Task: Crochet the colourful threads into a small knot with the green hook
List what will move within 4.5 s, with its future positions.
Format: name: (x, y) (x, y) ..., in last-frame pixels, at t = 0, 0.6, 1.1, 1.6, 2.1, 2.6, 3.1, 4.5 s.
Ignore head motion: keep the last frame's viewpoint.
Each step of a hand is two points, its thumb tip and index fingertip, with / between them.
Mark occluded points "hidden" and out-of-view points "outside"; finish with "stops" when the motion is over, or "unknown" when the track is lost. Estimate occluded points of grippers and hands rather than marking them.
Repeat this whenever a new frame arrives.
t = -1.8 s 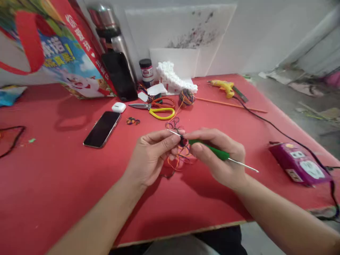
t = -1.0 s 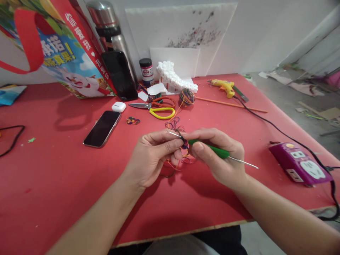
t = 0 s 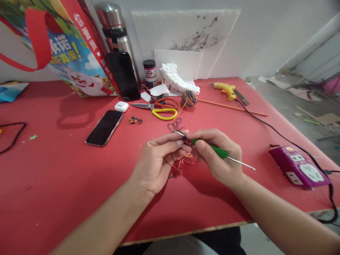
green-handled crochet hook: (211, 149) (215, 146) (214, 149) (200, 152) (209, 146) (211, 145) (211, 145) (220, 146)
colourful threads with small crocheted knot: (185, 143) (186, 139) (186, 141) (182, 140) (180, 137) (179, 136) (176, 136) (173, 142)
left hand: (185, 141)/(185, 136) (190, 140)/(187, 124) (193, 137)/(186, 126) (191, 135)/(185, 132) (184, 133)/(180, 117) (183, 134)/(178, 116) (180, 135)/(176, 118) (175, 140)/(178, 125)
right hand: (194, 143)/(188, 137) (200, 136)/(191, 135) (202, 141)/(190, 139) (188, 147)/(181, 137) (197, 144)/(190, 135) (198, 144)/(192, 133) (198, 143)/(192, 134) (204, 147)/(194, 143)

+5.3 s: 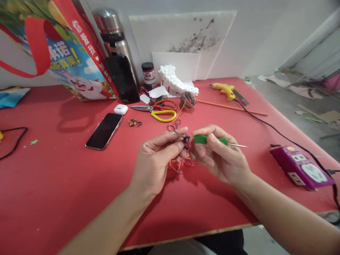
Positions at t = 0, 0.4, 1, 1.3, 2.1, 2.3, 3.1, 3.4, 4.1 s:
green-handled crochet hook: (211, 140) (206, 138) (203, 144) (207, 146) (204, 150) (201, 150) (204, 146) (206, 151) (207, 147)
colourful threads with small crocheted knot: (186, 143) (183, 141) (182, 144) (183, 144) (182, 142) (181, 142) (182, 150) (183, 151) (184, 155)
left hand: (190, 143)/(188, 132) (183, 136)/(188, 130) (188, 141)/(184, 134) (190, 142)/(184, 126) (187, 139)/(177, 120) (187, 140)/(176, 119) (192, 151)/(185, 123) (193, 152)/(187, 121) (191, 156)/(188, 123)
right hand: (204, 135)/(195, 137) (202, 132)/(193, 134) (196, 139)/(187, 136) (198, 141)/(188, 136) (193, 143)/(187, 139) (189, 145)/(183, 140) (194, 143)/(187, 140) (186, 150)/(184, 144) (200, 145)/(189, 146)

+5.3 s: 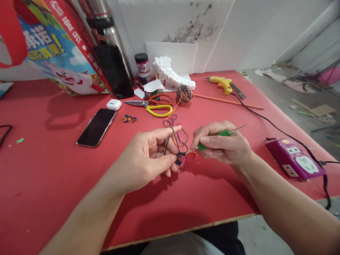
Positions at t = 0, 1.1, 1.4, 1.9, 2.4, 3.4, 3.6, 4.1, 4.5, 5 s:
green-handled crochet hook: (215, 140) (208, 144) (206, 146) (209, 134) (208, 135) (191, 159) (187, 160) (190, 160) (196, 158) (209, 149)
colourful threads with small crocheted knot: (179, 159) (170, 142) (170, 141) (172, 143) (172, 143) (172, 140) (173, 138) (172, 138) (169, 137) (172, 143)
left hand: (183, 160)/(182, 126) (171, 138)/(167, 118) (171, 138)/(168, 118) (175, 140)/(174, 121) (175, 141)/(174, 125) (174, 138)/(174, 126) (177, 138)/(174, 129) (170, 137)/(169, 108) (165, 135)/(171, 103) (165, 139)/(187, 118)
right hand: (198, 140)/(194, 146) (188, 137)/(183, 144) (188, 138)/(183, 145) (191, 131)/(192, 139) (189, 132)/(190, 140) (177, 151)/(168, 143) (173, 151)/(168, 140) (176, 153)/(170, 143) (180, 152)/(172, 145) (187, 143)/(182, 151)

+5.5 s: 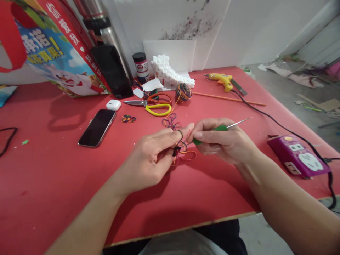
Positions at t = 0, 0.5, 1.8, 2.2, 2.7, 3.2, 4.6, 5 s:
green-handled crochet hook: (211, 134) (210, 142) (194, 139) (184, 128) (183, 127) (183, 127) (185, 134) (186, 137)
colourful threads with small crocheted knot: (176, 152) (181, 153) (171, 138) (166, 134) stops
left hand: (172, 148)/(201, 132) (185, 149)/(191, 120) (180, 140)/(169, 113) (170, 133)/(166, 113) (166, 130)/(164, 115) (165, 131)/(162, 112) (170, 128)/(156, 102) (168, 129)/(160, 110)
right hand: (192, 135)/(194, 142) (198, 141)/(191, 147) (181, 133)/(174, 128) (171, 126)/(168, 124) (172, 125)/(167, 124) (175, 121)/(168, 124) (170, 128)/(168, 125) (173, 135)/(164, 127)

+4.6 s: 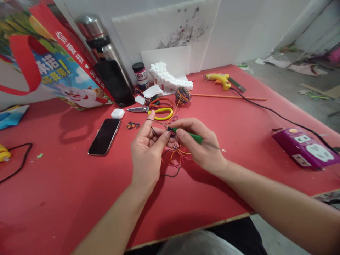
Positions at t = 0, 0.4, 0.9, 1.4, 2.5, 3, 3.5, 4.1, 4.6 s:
green-handled crochet hook: (189, 135) (190, 138) (197, 135) (204, 133) (201, 129) (194, 131) (196, 136) (194, 132) (194, 133)
colourful threads with small crocheted knot: (171, 134) (169, 135) (165, 134) (163, 136) (173, 138) (173, 137) (174, 141) (173, 136) (173, 137)
left hand: (173, 131)/(158, 108) (172, 132)/(163, 115) (171, 133)/(160, 110) (168, 135)/(162, 110) (182, 141)/(170, 113) (179, 134)/(167, 114) (178, 136)/(166, 115) (177, 136)/(165, 113) (173, 133)/(164, 113)
right hand: (174, 131)/(171, 128) (177, 137)/(168, 131) (183, 133)/(175, 127) (188, 134)/(179, 131) (194, 124)/(183, 129) (184, 128)/(177, 126) (187, 135)/(187, 135) (184, 128)/(180, 129) (184, 128)/(180, 131)

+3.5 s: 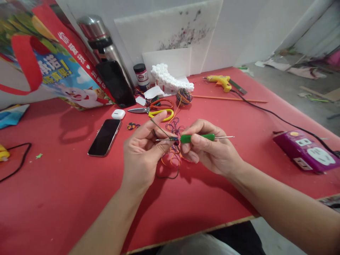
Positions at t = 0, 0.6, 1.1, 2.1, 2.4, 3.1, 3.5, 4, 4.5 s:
left hand: (179, 138)/(168, 117) (179, 138)/(167, 115) (175, 135)/(166, 114) (174, 134)/(164, 113) (171, 133)/(160, 110) (171, 133)/(162, 111) (174, 135)/(167, 115) (170, 133)/(163, 115) (170, 134)/(163, 114)
right hand: (190, 138)/(189, 137) (187, 131)/(181, 131) (187, 130)/(182, 133) (187, 130)/(181, 130) (187, 134)/(181, 134) (185, 144)/(177, 139) (188, 133)/(174, 128) (186, 133)/(178, 131) (189, 127)/(184, 133)

